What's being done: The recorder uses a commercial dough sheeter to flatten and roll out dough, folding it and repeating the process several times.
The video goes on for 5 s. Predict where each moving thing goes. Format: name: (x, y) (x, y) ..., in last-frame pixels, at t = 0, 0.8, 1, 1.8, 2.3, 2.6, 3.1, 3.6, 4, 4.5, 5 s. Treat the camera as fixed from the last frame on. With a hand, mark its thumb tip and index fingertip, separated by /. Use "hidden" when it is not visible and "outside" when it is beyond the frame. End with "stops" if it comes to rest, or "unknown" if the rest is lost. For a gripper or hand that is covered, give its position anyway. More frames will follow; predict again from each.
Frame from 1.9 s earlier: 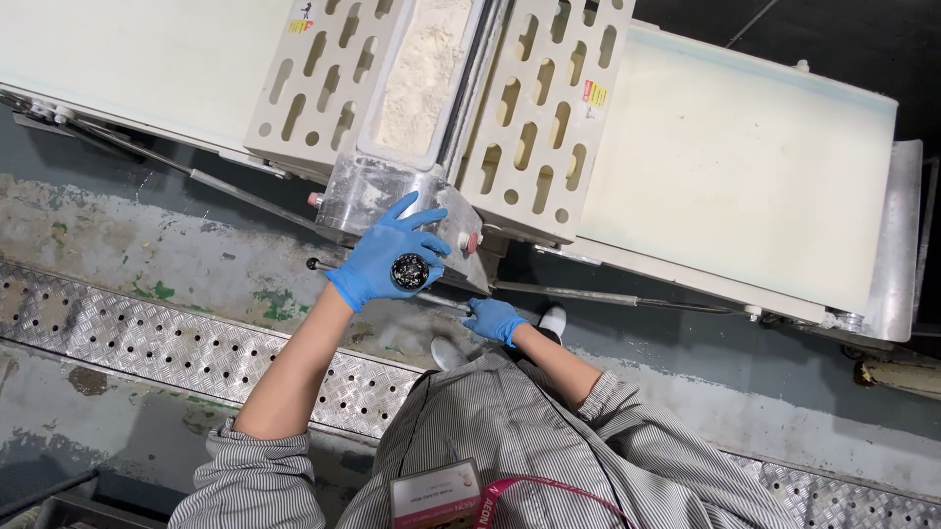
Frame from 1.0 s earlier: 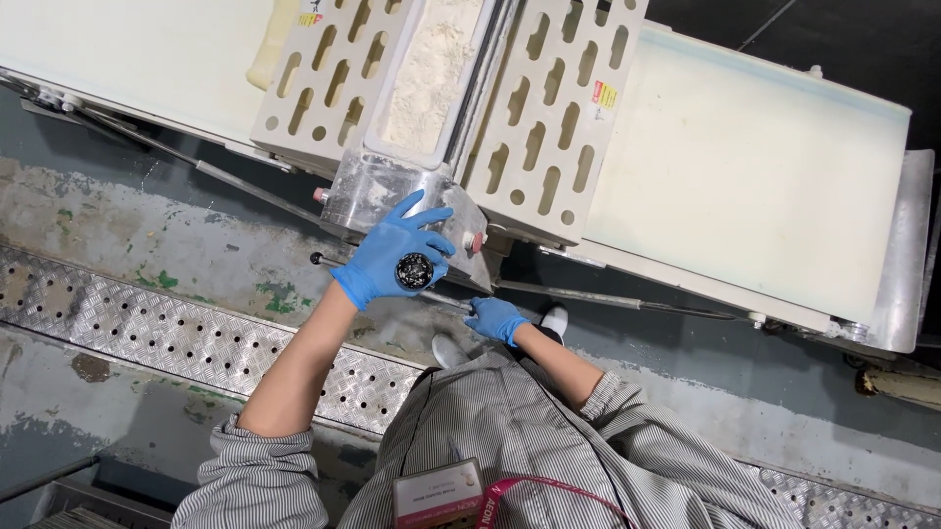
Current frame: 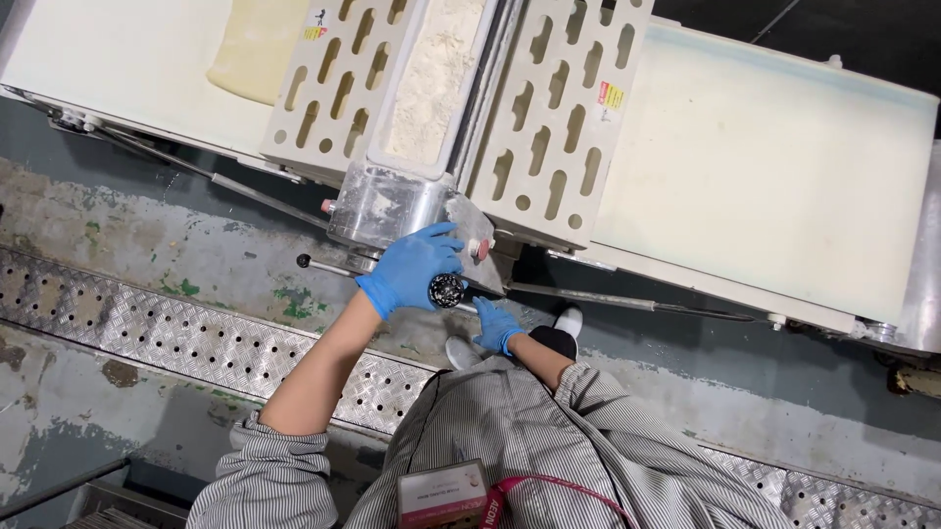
metal control bar with black ball ends: (400, 289) (401, 289) (401, 291) (402, 291) (402, 290) (419, 294) stops
left hand: (451, 302)/(452, 275) (444, 307)/(454, 281) (446, 307)/(454, 281) (458, 300)/(462, 277) (466, 282)/(458, 271) (481, 278)/(461, 269) (474, 282)/(464, 275) stops
right hand: (475, 339)/(476, 298) (476, 339)/(476, 300) (476, 339)/(476, 300) (476, 338)/(476, 301) (476, 331)/(481, 309) (476, 318)/(489, 318) (477, 318)/(482, 309) stops

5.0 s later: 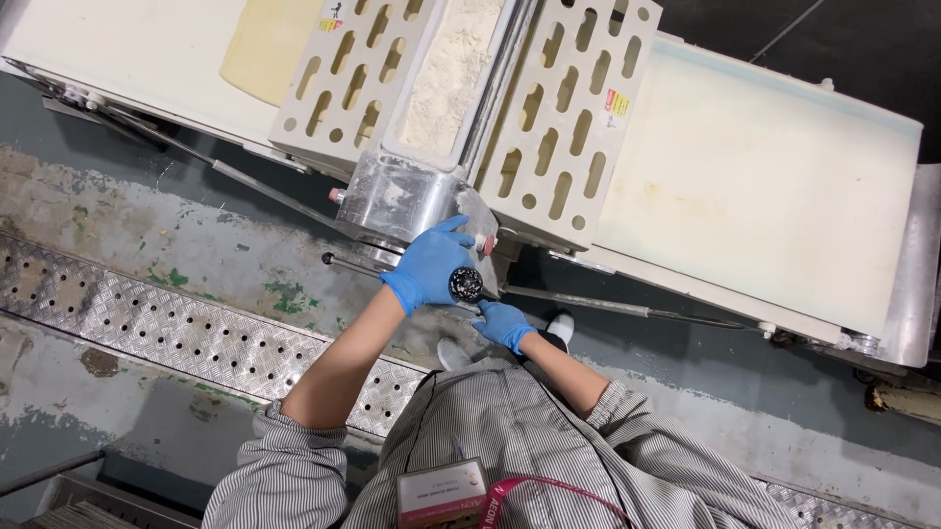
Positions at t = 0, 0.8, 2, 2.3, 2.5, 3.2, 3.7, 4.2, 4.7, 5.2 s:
metal control bar with black ball ends: (418, 288) (416, 289) (397, 284) (395, 284) (396, 283) (395, 284) (393, 285) (393, 284) (394, 284) (404, 283)
left hand: (472, 287)/(469, 271) (472, 283)/(467, 271) (482, 277)/(477, 275) stops

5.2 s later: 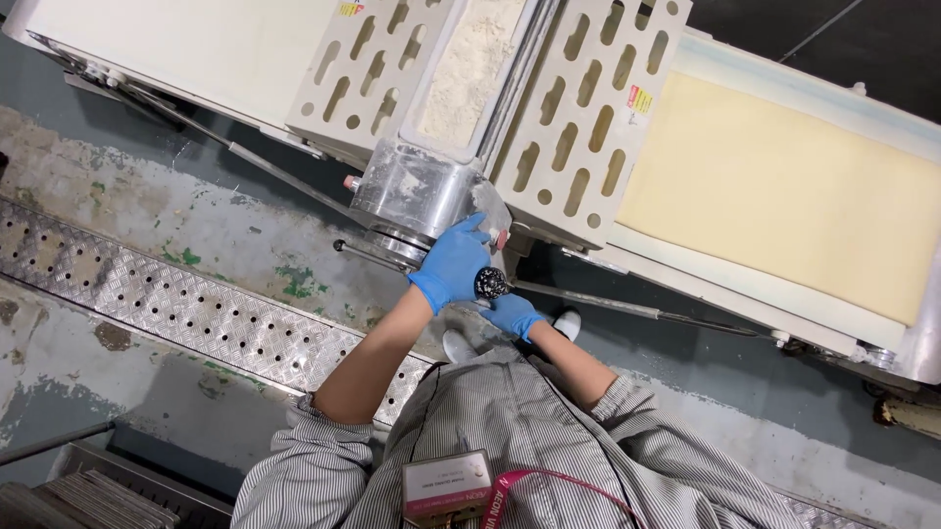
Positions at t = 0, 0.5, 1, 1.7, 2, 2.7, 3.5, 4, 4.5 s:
left hand: (496, 266)/(489, 269) (487, 255)/(474, 263) (490, 251)/(478, 261) (489, 250)/(476, 262) (490, 249)/(477, 261) (485, 248)/(474, 255) (489, 268)/(484, 259) stops

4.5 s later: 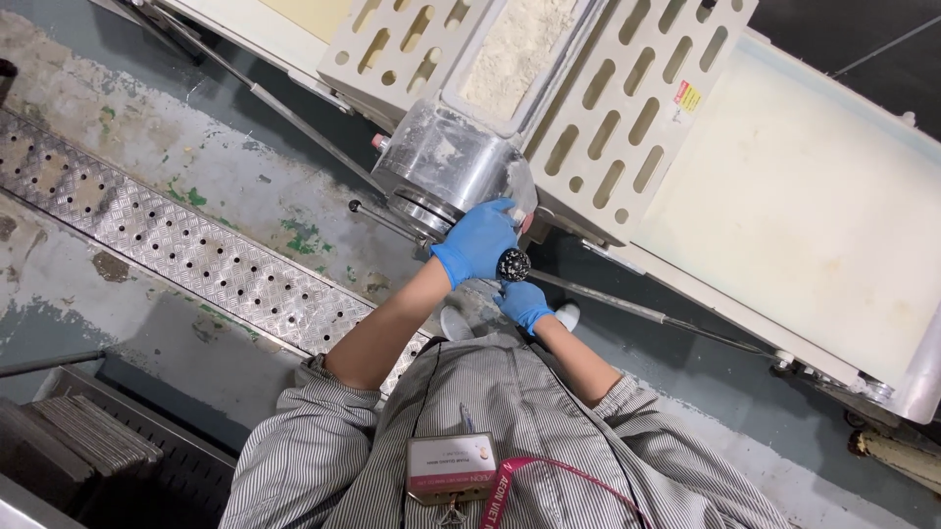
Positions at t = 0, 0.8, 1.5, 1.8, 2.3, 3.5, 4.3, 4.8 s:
thickness lever with speckled black knob: (513, 266) (511, 266) (509, 237) stops
left hand: (517, 252)/(507, 246) (512, 262)/(508, 250) (473, 248)/(500, 213) (457, 255)/(473, 224) (559, 120)/(504, 98) (572, 288)/(574, 269) (490, 273)/(487, 279) (493, 264)/(479, 273)
right hand: (495, 295)/(503, 293) (509, 284)/(529, 286) (507, 84)/(512, 51) (505, 91)/(498, 81) (803, 138)/(787, 124) (839, 197)/(856, 185) (770, 208)/(796, 193) (630, 200)/(633, 161)

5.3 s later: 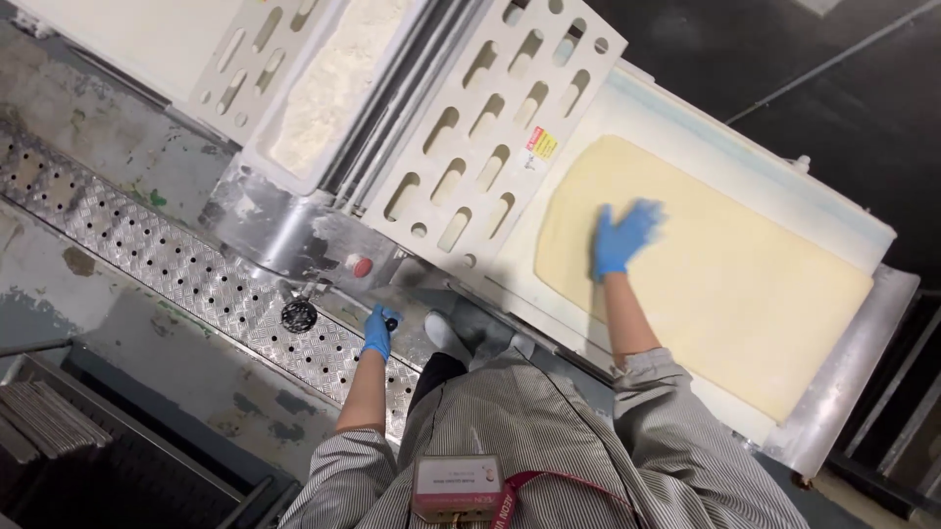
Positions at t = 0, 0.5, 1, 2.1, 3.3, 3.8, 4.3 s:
pale yellow dough sheet: (698, 272) (698, 272) (698, 272) (698, 272) (799, 270) (816, 284) (794, 279)
metal control bar with black ball ends: (326, 287) (326, 275) (326, 275) (326, 275) (326, 275) (326, 275) (339, 267)
left hand: (383, 293)/(389, 299) (349, 354)/(364, 346) (372, 344)/(379, 348) (542, 232)/(549, 224) (668, 289)/(647, 259) (583, 287)/(583, 279) (393, 279)/(385, 290)
right hand: (612, 202)/(652, 191) outside (657, 202)/(672, 175) (657, 257)/(691, 233) (650, 209)/(664, 209) (692, 258)/(706, 258) (708, 242)/(731, 243)

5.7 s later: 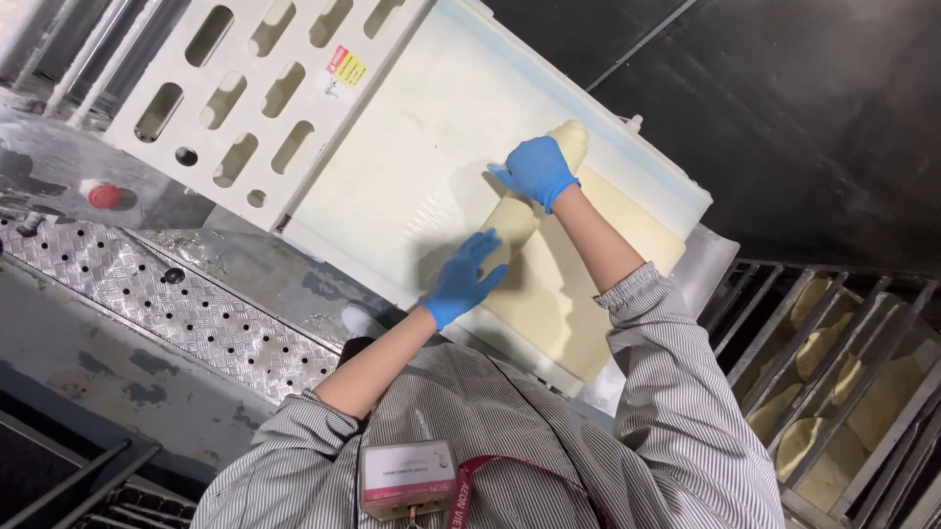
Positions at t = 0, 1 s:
pale yellow dough sheet: (547, 235) (544, 213)
metal control bar with black ball ends: (103, 223) (121, 241)
left hand: (502, 264)/(495, 237) (249, 287)/(196, 287)
right hand: (491, 172)/(511, 176) (578, 255)/(598, 241)

